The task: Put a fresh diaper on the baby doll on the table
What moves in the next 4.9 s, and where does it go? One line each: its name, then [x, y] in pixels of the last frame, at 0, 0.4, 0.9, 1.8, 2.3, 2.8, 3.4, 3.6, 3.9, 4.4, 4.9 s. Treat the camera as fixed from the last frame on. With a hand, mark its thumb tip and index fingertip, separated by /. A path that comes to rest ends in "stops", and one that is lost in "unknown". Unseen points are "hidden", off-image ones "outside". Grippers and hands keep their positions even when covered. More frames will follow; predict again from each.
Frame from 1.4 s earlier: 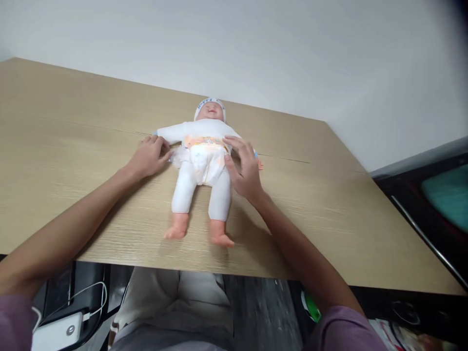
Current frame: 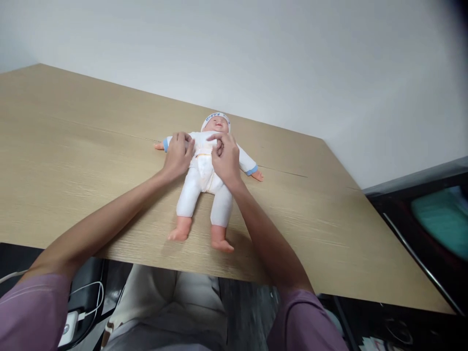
left hand: [195, 140]/[192, 144] [209, 193]/[202, 197] [207, 190]/[194, 189] [202, 185]/[187, 174] [204, 181]/[202, 178] [207, 182]/[204, 179] [207, 178]/[204, 174] [206, 178]/[202, 171] [205, 178]/[198, 174] [183, 157]/[177, 146] [190, 148]/[184, 140]
right hand: [218, 149]/[209, 142] [212, 208]/[214, 207] [211, 191]/[216, 197] [217, 189]/[227, 184] [213, 187]/[217, 194] [215, 185]/[215, 191] [216, 185]/[215, 186] [217, 187]/[220, 191] [219, 188]/[223, 188] [244, 166]/[246, 159] [236, 157]/[239, 153]

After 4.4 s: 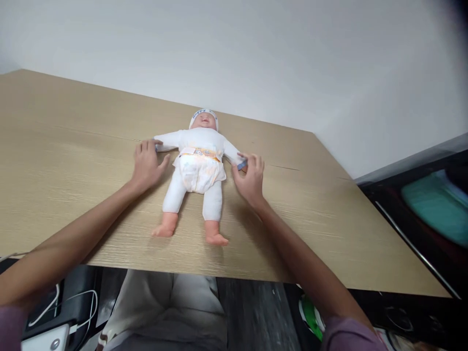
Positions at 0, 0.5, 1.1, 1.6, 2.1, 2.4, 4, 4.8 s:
baby doll in white outfit: [200, 161] [202, 161] outside outside outside outside outside outside
white diaper with orange print: [199, 172] [201, 173] outside outside outside outside hidden hidden
left hand: [171, 156]/[165, 146] [179, 148]/[173, 140] outside outside outside outside outside outside
right hand: [233, 163]/[235, 156] [226, 155]/[229, 151] [267, 282]/[253, 254] [210, 325]/[205, 319] [223, 319]/[218, 318] [215, 349]/[205, 332] unknown

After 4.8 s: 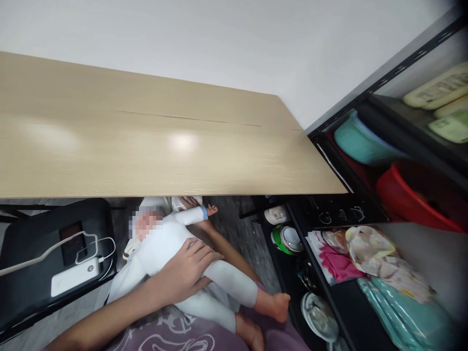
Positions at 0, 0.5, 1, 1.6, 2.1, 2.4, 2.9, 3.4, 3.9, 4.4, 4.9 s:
baby doll in white outfit: [179, 261] [178, 261] [177, 262] [172, 260] [174, 277] [192, 256] [187, 198] [179, 153] [178, 123] [178, 112] [176, 110]
left hand: [210, 276]/[225, 259] [210, 279]/[223, 260] [210, 281]/[223, 264] [186, 280]/[199, 265] [134, 285]/[127, 264] [141, 256]/[134, 228] [146, 186]/[139, 175] [146, 148]/[137, 142] [152, 118]/[141, 113] [154, 110]/[143, 103] [142, 114]/[133, 102]

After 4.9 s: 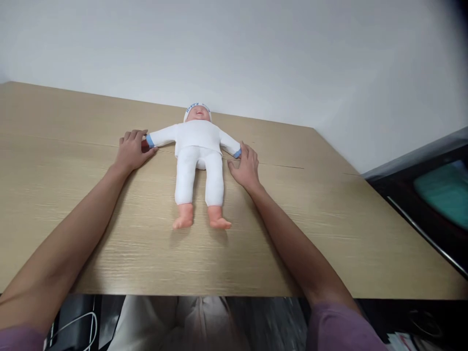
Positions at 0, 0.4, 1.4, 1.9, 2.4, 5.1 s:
white diaper with orange print: [208, 320] [208, 320] outside [196, 338] [198, 337] hidden
left hand: [157, 149]/[149, 134] [158, 164]/[153, 158] outside outside/[189, 331] outside/[200, 335] [212, 194]/[221, 173]
right hand: [231, 161]/[241, 142] [227, 183]/[235, 162] outside outside outside/[228, 330] unknown

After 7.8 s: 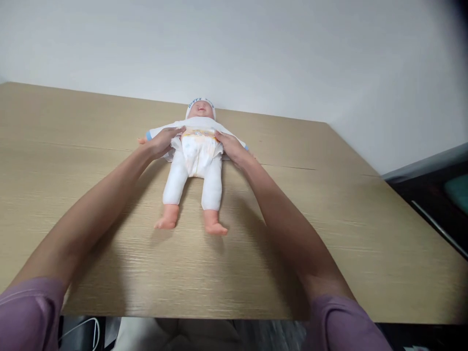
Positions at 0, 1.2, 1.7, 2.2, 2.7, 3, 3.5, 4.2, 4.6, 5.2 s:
white diaper with orange print: [197, 153] [199, 185] [195, 187] [193, 188] [192, 188] [191, 188] [188, 182] [190, 186] [189, 185] [192, 191]
left hand: [190, 127]/[187, 136] [223, 180]/[221, 165] [222, 186]/[218, 163] [220, 185]/[219, 156] [218, 184]/[219, 152] [219, 181]/[222, 146] [154, 183]/[144, 183] [188, 159]/[181, 168] [184, 156]/[176, 158] [186, 211]/[183, 215]
right hand: [209, 127]/[205, 136] [229, 182]/[234, 179] [242, 179]/[250, 186] [210, 160]/[217, 165] [217, 184]/[204, 165] [214, 184]/[202, 165] [191, 168]/[184, 161] [172, 166]/[174, 145] [183, 159]/[178, 144] [188, 220]/[199, 224]

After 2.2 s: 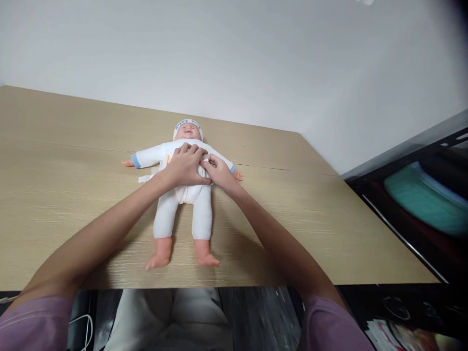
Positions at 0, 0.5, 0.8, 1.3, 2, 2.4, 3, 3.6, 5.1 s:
left hand: [209, 181]/[208, 156] [207, 180]/[207, 153] [207, 175]/[209, 147] [151, 179]/[142, 180] [182, 157]/[176, 165] [179, 155]/[171, 158] [180, 197]/[177, 203] [183, 200]/[170, 204] [182, 198]/[177, 198]
right hand: [200, 159]/[206, 164] [206, 178]/[195, 162] [203, 178]/[193, 162] [185, 163]/[179, 159] [168, 164]/[170, 146] [178, 157]/[173, 145] [182, 205]/[191, 208] [186, 203]/[191, 200] [192, 198]/[196, 202]

